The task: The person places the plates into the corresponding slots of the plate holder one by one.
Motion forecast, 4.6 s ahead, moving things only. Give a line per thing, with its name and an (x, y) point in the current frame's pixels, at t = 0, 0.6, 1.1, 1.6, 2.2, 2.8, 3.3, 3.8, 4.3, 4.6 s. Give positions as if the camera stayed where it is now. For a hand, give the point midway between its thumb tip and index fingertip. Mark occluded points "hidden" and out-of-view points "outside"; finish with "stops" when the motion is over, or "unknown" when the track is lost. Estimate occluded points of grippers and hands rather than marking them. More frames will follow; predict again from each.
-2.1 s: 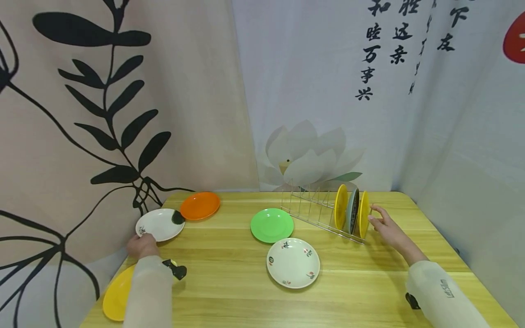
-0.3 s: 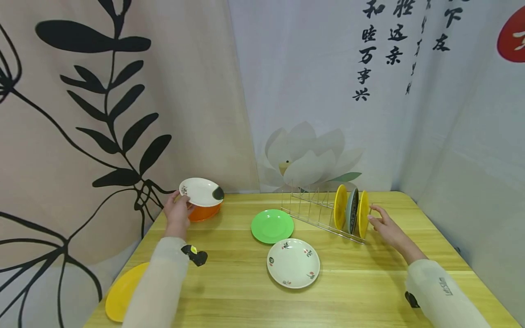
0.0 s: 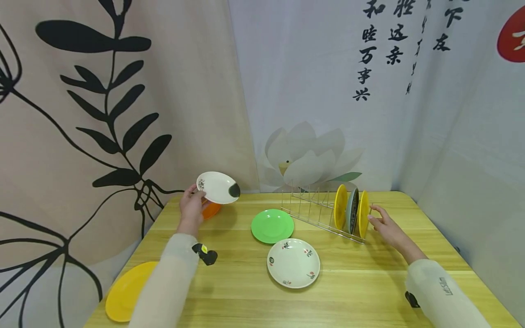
small white plate with dark patch: (218, 187) (249, 186) (270, 185) (291, 186) (308, 184) (317, 185) (324, 188) (327, 190) (329, 203) (329, 203)
left hand: (196, 188) (228, 183) (250, 182) (271, 182) (289, 179) (301, 178) (310, 182) (315, 185) (306, 189) (296, 187)

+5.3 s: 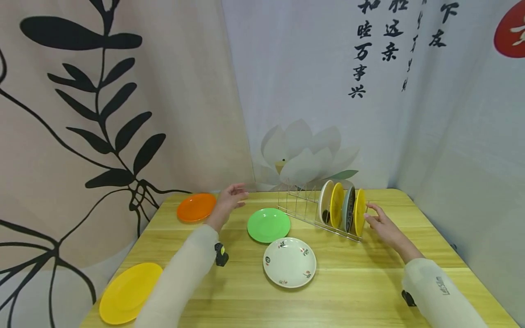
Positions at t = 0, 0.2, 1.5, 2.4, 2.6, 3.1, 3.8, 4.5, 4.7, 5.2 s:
yellow plastic plate: (131, 292) (131, 292) (131, 292) (146, 287) (157, 272) (168, 275) (182, 258) (199, 224) (207, 214) (227, 199)
left hand: (242, 190) (220, 194) (129, 248) (141, 253) (142, 248) (154, 251) (161, 242) (174, 227) (184, 219) (205, 201)

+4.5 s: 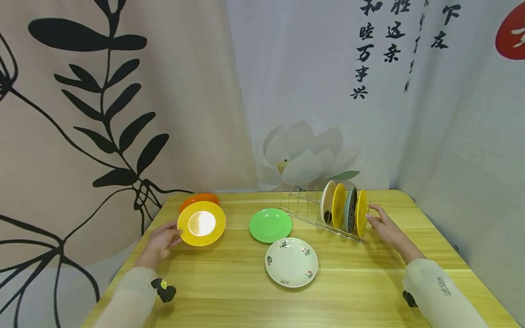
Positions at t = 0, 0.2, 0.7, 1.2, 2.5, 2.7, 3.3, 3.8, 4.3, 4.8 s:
yellow plastic plate: (202, 223) (210, 214) (230, 199) (249, 186) (294, 176) (301, 177) (312, 184) (316, 199) stops
left hand: (177, 226) (186, 218) (208, 201) (229, 188) (279, 177) (286, 178) (299, 184) (291, 186) (267, 185) (222, 188)

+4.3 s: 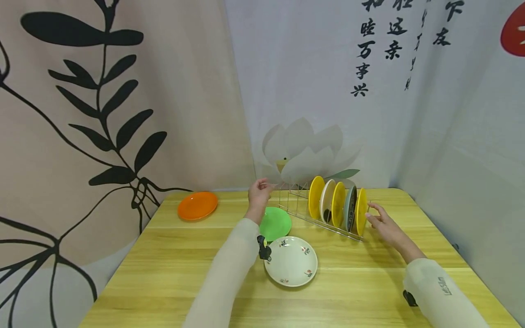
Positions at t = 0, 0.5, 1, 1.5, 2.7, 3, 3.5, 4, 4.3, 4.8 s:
left hand: (266, 183) (221, 187) (178, 204) (172, 215) (182, 215) (186, 216) (189, 217) (185, 217) (186, 218) (188, 206)

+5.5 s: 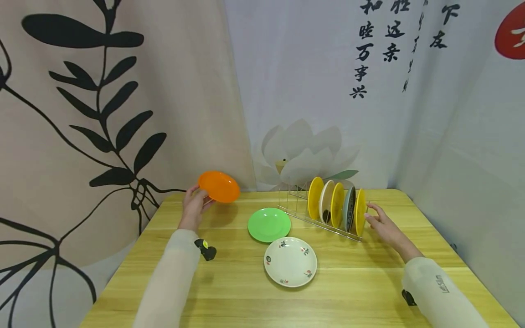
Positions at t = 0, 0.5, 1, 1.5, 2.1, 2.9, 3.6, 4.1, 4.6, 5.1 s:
orange plastic plate: (219, 187) (235, 181) (254, 176) (273, 176) (293, 177) (305, 194) stops
left hand: (200, 187) (216, 179) (236, 174) (256, 175) (277, 175) (285, 182) (270, 183) (251, 190) (240, 205) (241, 217)

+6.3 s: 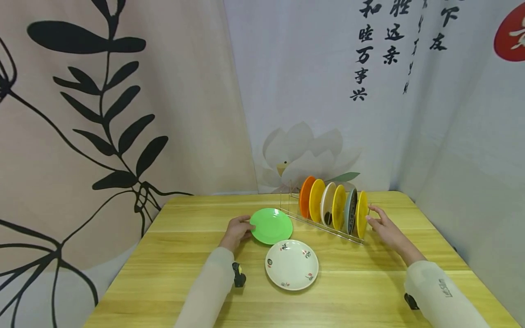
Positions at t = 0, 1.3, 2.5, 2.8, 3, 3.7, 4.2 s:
green plastic plate: (271, 226) (254, 216) (251, 195) (254, 190) (257, 186) (268, 179) (277, 175)
left hand: (248, 222) (235, 213) (233, 193) (236, 187) (238, 183) (249, 177) (259, 174)

